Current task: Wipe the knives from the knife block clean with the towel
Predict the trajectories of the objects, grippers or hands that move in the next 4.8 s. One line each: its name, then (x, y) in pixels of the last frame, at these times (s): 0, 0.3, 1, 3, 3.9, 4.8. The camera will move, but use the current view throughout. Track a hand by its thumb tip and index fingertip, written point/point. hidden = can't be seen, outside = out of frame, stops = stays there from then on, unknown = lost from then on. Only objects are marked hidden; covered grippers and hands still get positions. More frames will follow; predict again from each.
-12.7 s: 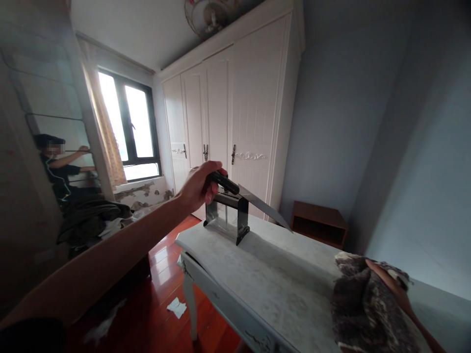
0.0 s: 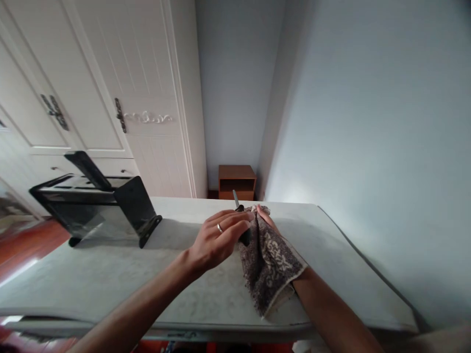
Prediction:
black-handled honing steel: (238, 208) (255, 218) (258, 217) (258, 228) (261, 229) (256, 228)
gray-brown patterned towel: hidden (262, 258) (258, 256) (269, 253) (268, 254) (275, 246)
left hand: (239, 230)/(252, 228) (238, 246)/(247, 250) (241, 235)/(238, 242) (242, 240)/(239, 242) (238, 245)/(237, 247) (232, 237)/(231, 240)

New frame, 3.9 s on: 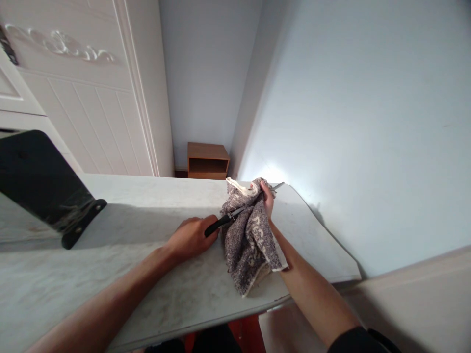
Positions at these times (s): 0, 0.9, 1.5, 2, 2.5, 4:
black-handled honing steel: (241, 210) (236, 209) (236, 209) (224, 203) (218, 201) (238, 200)
gray-brown patterned towel: (250, 235) (255, 227) (261, 224) (260, 221) (253, 221) (242, 242)
left hand: (216, 230)/(214, 232) (208, 221)/(206, 224) (203, 219)/(202, 221) (190, 211)/(191, 212) (188, 207)/(187, 209) (212, 212)/(204, 209)
right hand: (262, 184)/(260, 187) (273, 181)/(265, 189) (281, 183)/(281, 193) (278, 183)/(270, 185) (267, 178)/(250, 181) (232, 209)/(223, 208)

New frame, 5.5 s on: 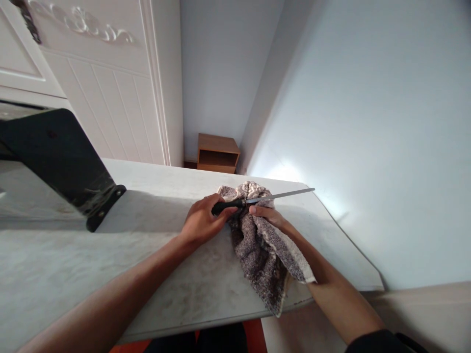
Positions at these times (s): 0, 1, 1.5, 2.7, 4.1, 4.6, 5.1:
black-handled honing steel: (261, 199) (257, 196) (261, 202) (258, 200) (256, 199) (254, 191) (252, 188)
left hand: (234, 207)/(225, 208) (234, 198)/(224, 217) (235, 201)/(224, 220) (233, 200)/(223, 218) (233, 201)/(222, 216) (228, 193)/(223, 211) (233, 204)/(226, 203)
right hand: (250, 210)/(238, 205) (253, 209)/(242, 206) (255, 210)/(242, 209) (248, 205)/(235, 207) (247, 202)/(235, 206) (248, 201)/(237, 198) (250, 196)/(240, 200)

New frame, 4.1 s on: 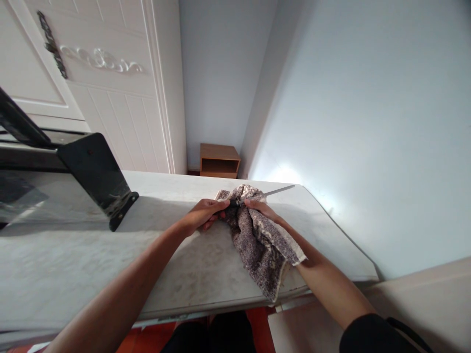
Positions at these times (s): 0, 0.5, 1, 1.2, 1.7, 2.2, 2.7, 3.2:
black-handled honing steel: (252, 198) (249, 192) (248, 189) (250, 192) (252, 194) (251, 195) (252, 195) (246, 191)
left hand: (231, 200)/(222, 215) (227, 194)/(223, 210) (232, 203)/(226, 203) (230, 208)/(225, 202) (229, 207)/(224, 203) (230, 207)/(224, 204) (229, 206)/(223, 203) (229, 196)/(225, 212)
right hand: (243, 201)/(233, 205) (244, 200)/(235, 199) (247, 196)/(239, 200) (246, 197)/(239, 201) (246, 198)/(236, 199) (245, 197)/(235, 199) (245, 198)/(235, 198) (248, 197)/(241, 199)

